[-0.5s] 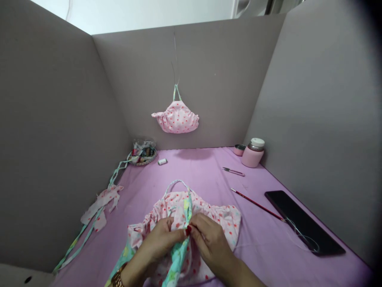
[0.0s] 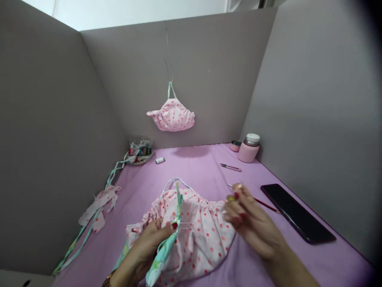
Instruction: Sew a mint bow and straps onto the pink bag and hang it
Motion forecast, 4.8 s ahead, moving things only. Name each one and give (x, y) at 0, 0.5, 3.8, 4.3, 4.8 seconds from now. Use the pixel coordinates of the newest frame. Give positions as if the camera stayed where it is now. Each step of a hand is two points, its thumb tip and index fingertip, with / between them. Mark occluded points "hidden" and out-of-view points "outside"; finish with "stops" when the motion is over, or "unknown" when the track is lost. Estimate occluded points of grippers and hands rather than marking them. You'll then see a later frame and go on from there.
sewing needle with white thread: (230, 191) (200, 205) (176, 231) stops
left hand: (181, 226)/(182, 229) (176, 224)/(178, 229) (168, 225)/(166, 227) (171, 226)/(171, 227) (173, 227)/(174, 226)
right hand: (237, 188)/(237, 193) (203, 212)/(200, 204) (186, 235)/(178, 243) (186, 236)/(175, 241) (187, 237)/(176, 245)

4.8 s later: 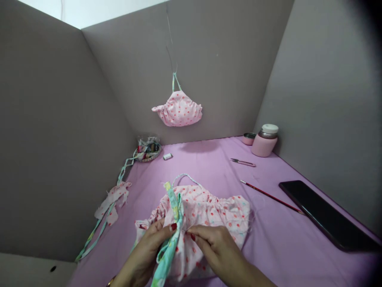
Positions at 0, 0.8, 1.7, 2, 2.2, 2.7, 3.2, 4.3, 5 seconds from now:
left hand: (180, 226)/(181, 225) (187, 224)/(188, 229) (189, 230)/(188, 232) (189, 229)/(189, 235) (190, 230)/(188, 232) (191, 232)/(187, 235) (190, 232)/(187, 234) (193, 241)/(189, 246) (188, 242)/(185, 244)
right hand: (196, 237)/(184, 244) (194, 236)/(184, 239) (197, 236)/(188, 241) (197, 238)/(190, 243) (196, 236)/(191, 243) (195, 234)/(189, 241) (194, 232)/(194, 243) (192, 236)/(191, 243) (189, 232)/(188, 240)

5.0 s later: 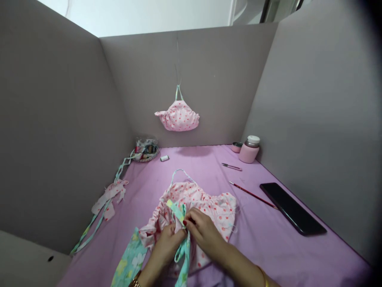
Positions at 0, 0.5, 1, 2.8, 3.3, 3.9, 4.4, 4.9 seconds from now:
sewing needle with white thread: (184, 224) (189, 206) hidden (285, 164) (197, 214) (199, 212) (187, 228) (185, 230)
left hand: (185, 230)/(183, 233) (188, 234)/(182, 237) (180, 229)/(178, 233) (179, 225)/(176, 233) (181, 231)/(174, 237) (179, 225)/(176, 229) (176, 225)/(172, 229) (180, 225)/(179, 229)
right hand: (187, 220)/(187, 226) (194, 206)/(193, 214) unknown

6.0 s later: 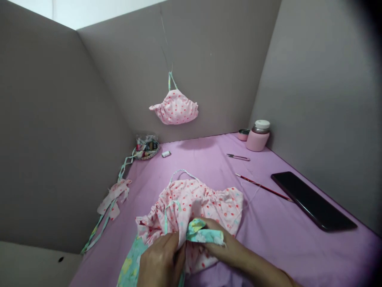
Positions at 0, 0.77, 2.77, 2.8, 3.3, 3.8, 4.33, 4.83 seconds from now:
pink dotted bag with mint bow: (189, 221) (184, 220) (184, 228) (184, 228) (185, 231) (184, 232) (182, 230) (188, 229)
sewing needle with white thread: (184, 238) (184, 241) (225, 162) (226, 162) (241, 155) (250, 148) (254, 155) (237, 186)
left hand: (180, 244)/(181, 244) (180, 254)/(191, 250) (177, 245)/(168, 270) (177, 245)/(168, 270) outside/(173, 280) (179, 263)/(170, 276) outside/(173, 284) outside
right hand: (195, 233)/(193, 239) (190, 243)/(185, 249) (227, 165)/(227, 168) (229, 165)/(228, 168) (243, 158)/(242, 159) (253, 152)/(254, 149) (253, 160)/(256, 157) (224, 159)/(222, 158)

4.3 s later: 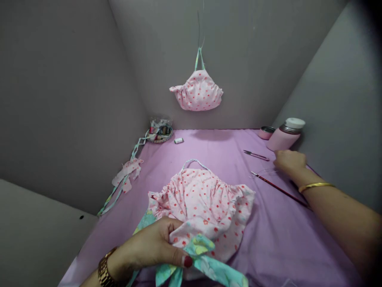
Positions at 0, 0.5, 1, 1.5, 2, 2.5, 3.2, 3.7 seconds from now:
sewing needle with white thread: (276, 155) (255, 183) (208, 246) (206, 224) (202, 244) (195, 242) (196, 231) (194, 228)
left hand: (196, 267)/(188, 260) (206, 282)/(197, 279) (202, 267)/(208, 262) (192, 266)/(205, 254) (192, 267)/(199, 263) (195, 275)/(200, 263) (192, 265)/(198, 265) (191, 268)/(197, 257)
right hand: (274, 160)/(278, 157) (246, 153)/(243, 153) (212, 251)/(213, 254) (209, 220)/(213, 223) (199, 246)/(205, 245) (192, 241)/(200, 242) (211, 241)/(211, 241) (227, 274)/(228, 280)

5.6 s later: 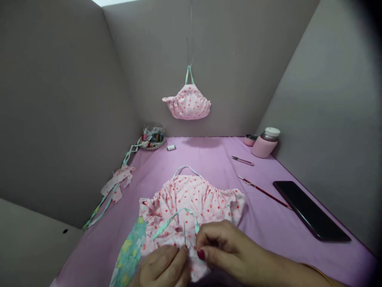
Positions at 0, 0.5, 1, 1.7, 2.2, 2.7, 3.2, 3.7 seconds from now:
sewing needle with white thread: (185, 236) (182, 236) (179, 237) (183, 232) (185, 238) (185, 245) (193, 234) (206, 251)
right hand: (199, 253)/(204, 263) (182, 226)/(187, 229) (203, 255)/(205, 262) (202, 242)/(202, 250) (185, 244)/(189, 243) (184, 249)/(186, 250) (191, 229)/(194, 228) (203, 236)/(206, 240)

